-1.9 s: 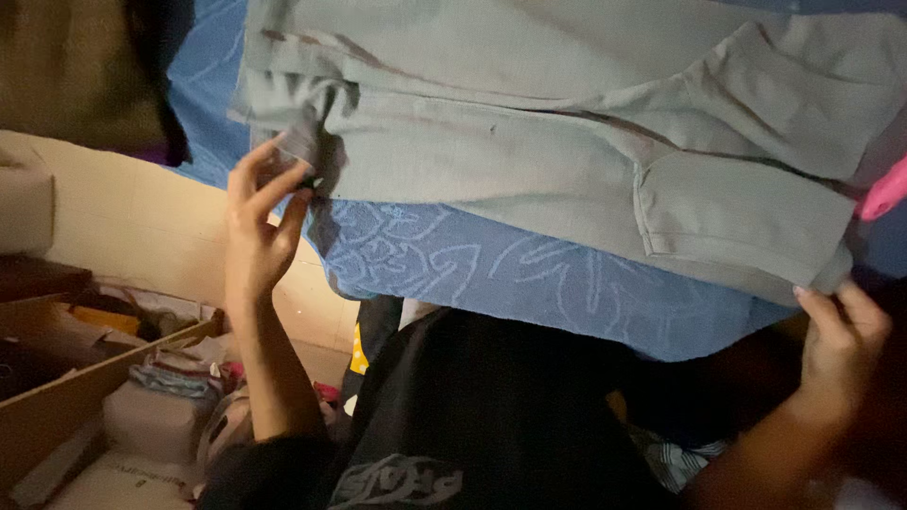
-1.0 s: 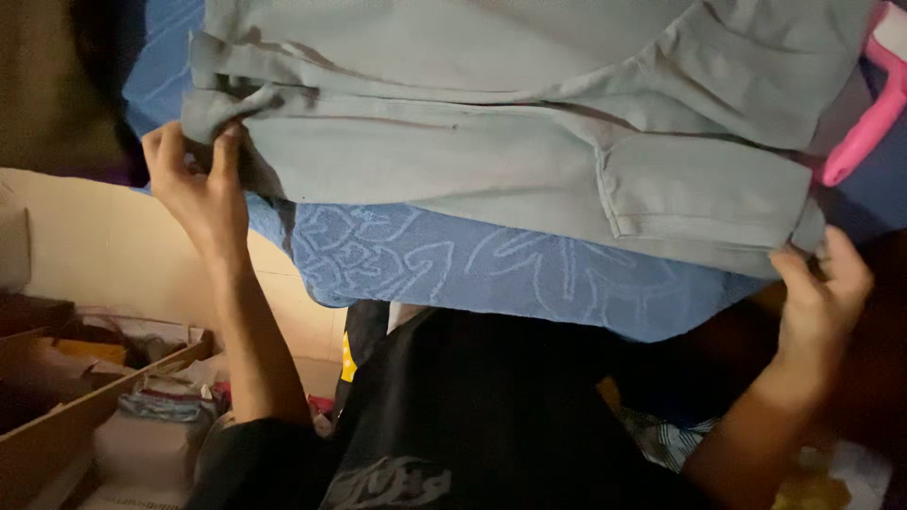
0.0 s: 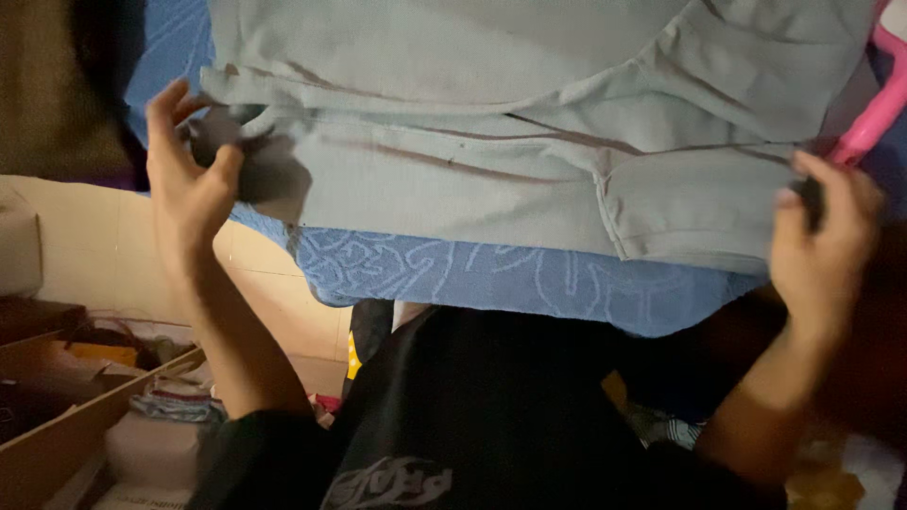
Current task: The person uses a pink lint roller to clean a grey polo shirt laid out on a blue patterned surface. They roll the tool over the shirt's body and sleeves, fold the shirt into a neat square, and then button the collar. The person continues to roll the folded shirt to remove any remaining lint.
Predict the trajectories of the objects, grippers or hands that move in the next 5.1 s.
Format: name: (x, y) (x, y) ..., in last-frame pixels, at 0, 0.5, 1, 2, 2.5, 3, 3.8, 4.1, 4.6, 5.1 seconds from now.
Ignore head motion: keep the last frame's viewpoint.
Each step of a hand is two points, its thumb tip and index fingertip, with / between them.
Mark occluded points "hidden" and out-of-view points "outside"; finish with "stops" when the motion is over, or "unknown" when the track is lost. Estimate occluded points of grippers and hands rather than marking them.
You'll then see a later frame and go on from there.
grey polo shirt: (527, 99) (529, 94) (530, 92) (534, 77) (543, 85) (543, 85) (543, 85) (543, 85) (528, 85) (524, 80)
pink lint roller: (887, 88) (887, 88) (887, 88) (887, 88) (887, 88) outside (474, 164) (456, 168) (391, 189) (373, 149)
left hand: (224, 148)/(186, 90) (255, 134)/(188, 86) (242, 151)/(201, 154) (405, 182)/(345, 65) (402, 214)/(343, 80) (412, 214)/(354, 85) (403, 214)/(321, 93) (260, 135)/(190, 94) (211, 92)/(191, 86) (204, 69)/(188, 84)
right hand: (790, 205)/(801, 171) (733, 175)/(741, 174) (736, 174)/(743, 172) (560, 217)/(570, 165) (730, 174)/(774, 131) (880, 125)/outside (529, 193)/(500, 136) (557, 210)/(513, 166) (533, 221)/(511, 174) (461, 182)/(427, 147)

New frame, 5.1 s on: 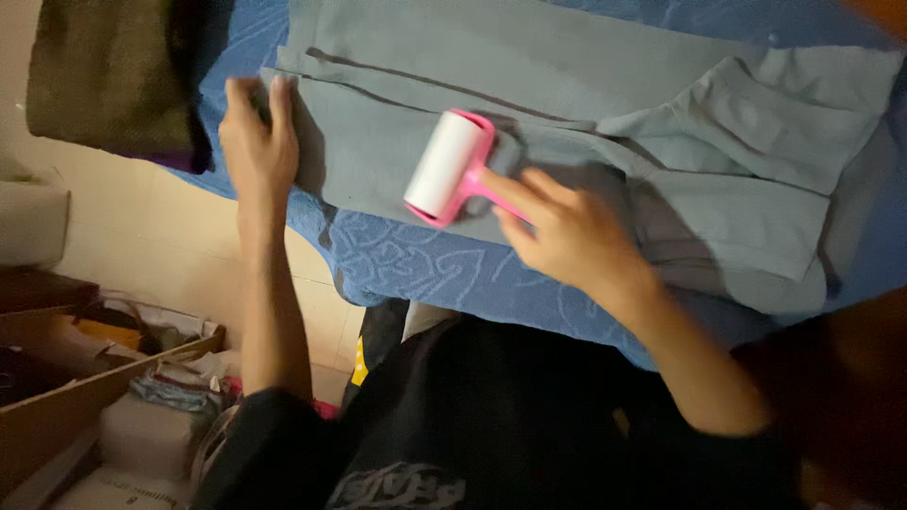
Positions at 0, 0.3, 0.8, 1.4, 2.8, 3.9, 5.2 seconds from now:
pink lint roller: (465, 176) (583, 237) (410, 184) (598, 207) (516, 173) (813, 247) (502, 18)
left hand: (281, 82)/(262, 94) (313, 164)/(277, 178) (364, 141)/(358, 127) (416, 168)/(377, 94) (385, 146)/(347, 87) (610, 286)/(658, 257) (433, 86)/outside
right hand: (505, 211)/(480, 175) (624, 275)/(604, 238) (452, 214)/(422, 177) (625, 244)/(619, 203) (534, 211)/(516, 174) (756, 286)/(789, 257) (538, 45)/outside

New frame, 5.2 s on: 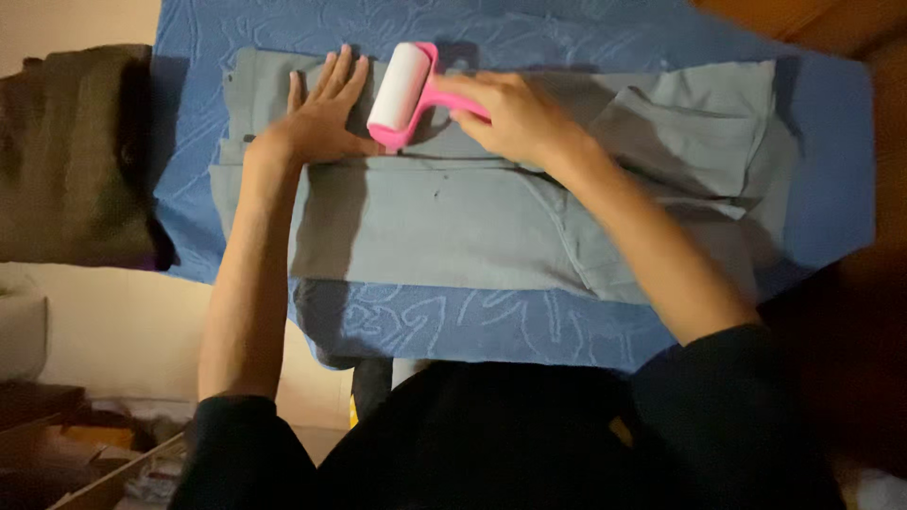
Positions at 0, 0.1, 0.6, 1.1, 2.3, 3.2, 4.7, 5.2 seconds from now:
grey polo shirt: (503, 173) (503, 173) (503, 173) (503, 173) (503, 173) (503, 173) (505, 194) (490, 192)
pink lint roller: (418, 98) (437, 102) (552, 125) (381, 130) (407, 97) (590, 140) (555, 136) (308, 104)
left hand: (383, 158)/(359, 58) (387, 171)/(361, 57) (320, 131)/(320, 87) (298, 155)/(309, 90) (315, 93)/(295, 52) (446, 104)/(427, 56) (263, 69)/(219, 91) (233, 105)/(221, 124)
right hand: (457, 115)/(435, 77) (475, 122)/(454, 88) (593, 147)/(577, 118) (421, 149)/(394, 119) (454, 109)/(425, 79) (623, 167)/(621, 130) (588, 164)/(577, 125) (349, 106)/(320, 83)

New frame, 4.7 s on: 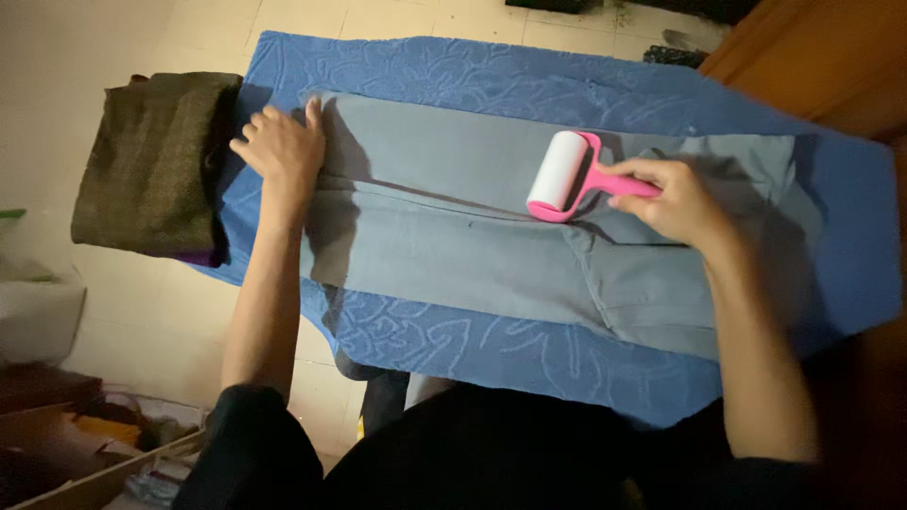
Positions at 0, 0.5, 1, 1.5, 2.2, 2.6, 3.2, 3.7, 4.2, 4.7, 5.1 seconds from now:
grey polo shirt: (527, 229) (513, 227) (521, 222) (526, 224) (529, 228) (529, 228) (529, 228) (529, 228) (521, 213) (516, 218) (503, 216)
pink lint roller: (580, 178) (355, 136) (481, 161) (568, 165) (341, 140) (514, 158) (559, 170) (406, 119) (623, 149) (476, 125) (370, 148)
left hand: (313, 103)/(271, 119) (283, 132)/(269, 148) (276, 141)/(267, 159) (298, 185)/(257, 199) (277, 200)/(256, 178) (414, 132)/(410, 92) (426, 154)/(426, 109) (354, 119)/(333, 83) (317, 94)/(310, 83) (302, 145)/(267, 150) (248, 151)/(236, 174)
right hand: (610, 206)/(601, 170) (392, 140)/(367, 118) (517, 178)/(499, 147) (603, 191)/(590, 153) (383, 151)/(356, 122) (544, 174)/(531, 139) (588, 197)/(581, 163) (437, 137)/(425, 105) (657, 169)/(646, 133) (509, 148)/(497, 117) (408, 163)/(392, 133)

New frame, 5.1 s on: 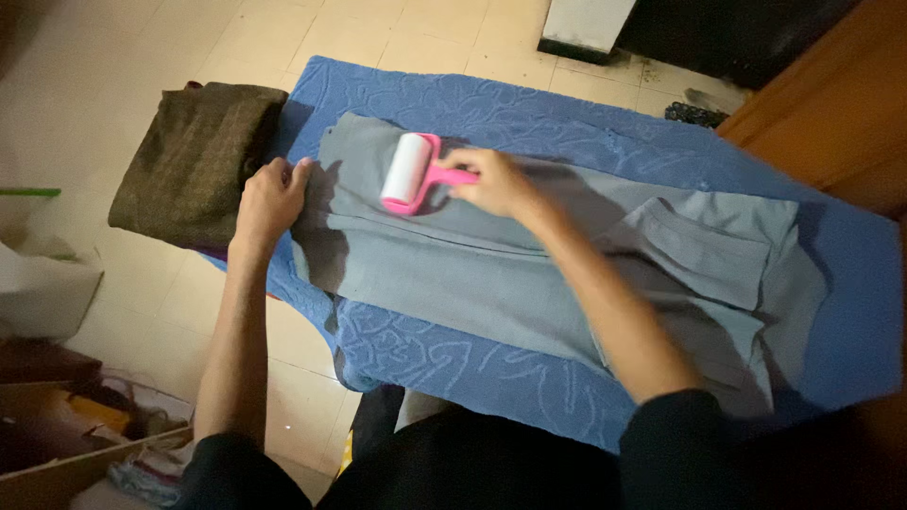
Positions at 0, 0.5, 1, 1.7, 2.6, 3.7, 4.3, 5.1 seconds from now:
grey polo shirt: (536, 255) (539, 267) (536, 266) (540, 237) (555, 268) (553, 253) stops
pink lint roller: (419, 174) (591, 227) (380, 187) (501, 303) (353, 274) (498, 291) (611, 333) (492, 286)
left hand: (307, 162)/(291, 180) (326, 203)/(307, 206) (313, 197)/(305, 203) (291, 219)/(280, 255) (314, 253)/(322, 274) (452, 328)/(441, 249) (461, 335)/(423, 226) (450, 336)/(418, 236)
right hand: (452, 193)/(442, 163) (623, 258)/(619, 227) (412, 204)/(400, 177) (547, 325)/(526, 287) (385, 291)/(356, 270) (532, 313)/(519, 283) (652, 366)/(640, 334) (530, 309)/(512, 280)

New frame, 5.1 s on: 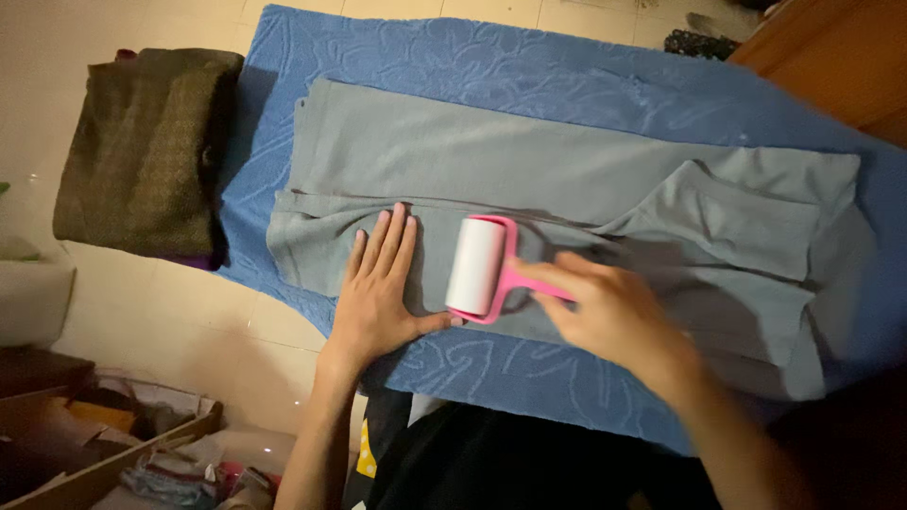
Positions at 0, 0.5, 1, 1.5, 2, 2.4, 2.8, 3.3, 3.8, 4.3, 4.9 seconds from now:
pink lint roller: (497, 272) (574, 291) (406, 246) (572, 295) (469, 267) (394, 251) (537, 292) (538, 288) (540, 285) (636, 214) (447, 123)
left hand: (453, 325)/(407, 219) (456, 327)/(407, 227) (299, 251)/(244, 245) (270, 250)/(263, 249) (333, 219)/(317, 201) (321, 199)/(308, 182) (385, 215)/(392, 188) (439, 265)/(452, 210) (450, 313)/(435, 218) (469, 259)/(463, 181) (450, 222)/(394, 108)
right hand: (541, 294)/(519, 265) (617, 323)/(606, 289) (451, 269)/(423, 235) (611, 325)/(601, 293) (508, 290)/(488, 257) (438, 274)/(410, 239) (580, 322)/(566, 285) (580, 319)/(565, 282) (581, 314)/(566, 277) (666, 249)/(669, 209) (480, 142)/(468, 106)

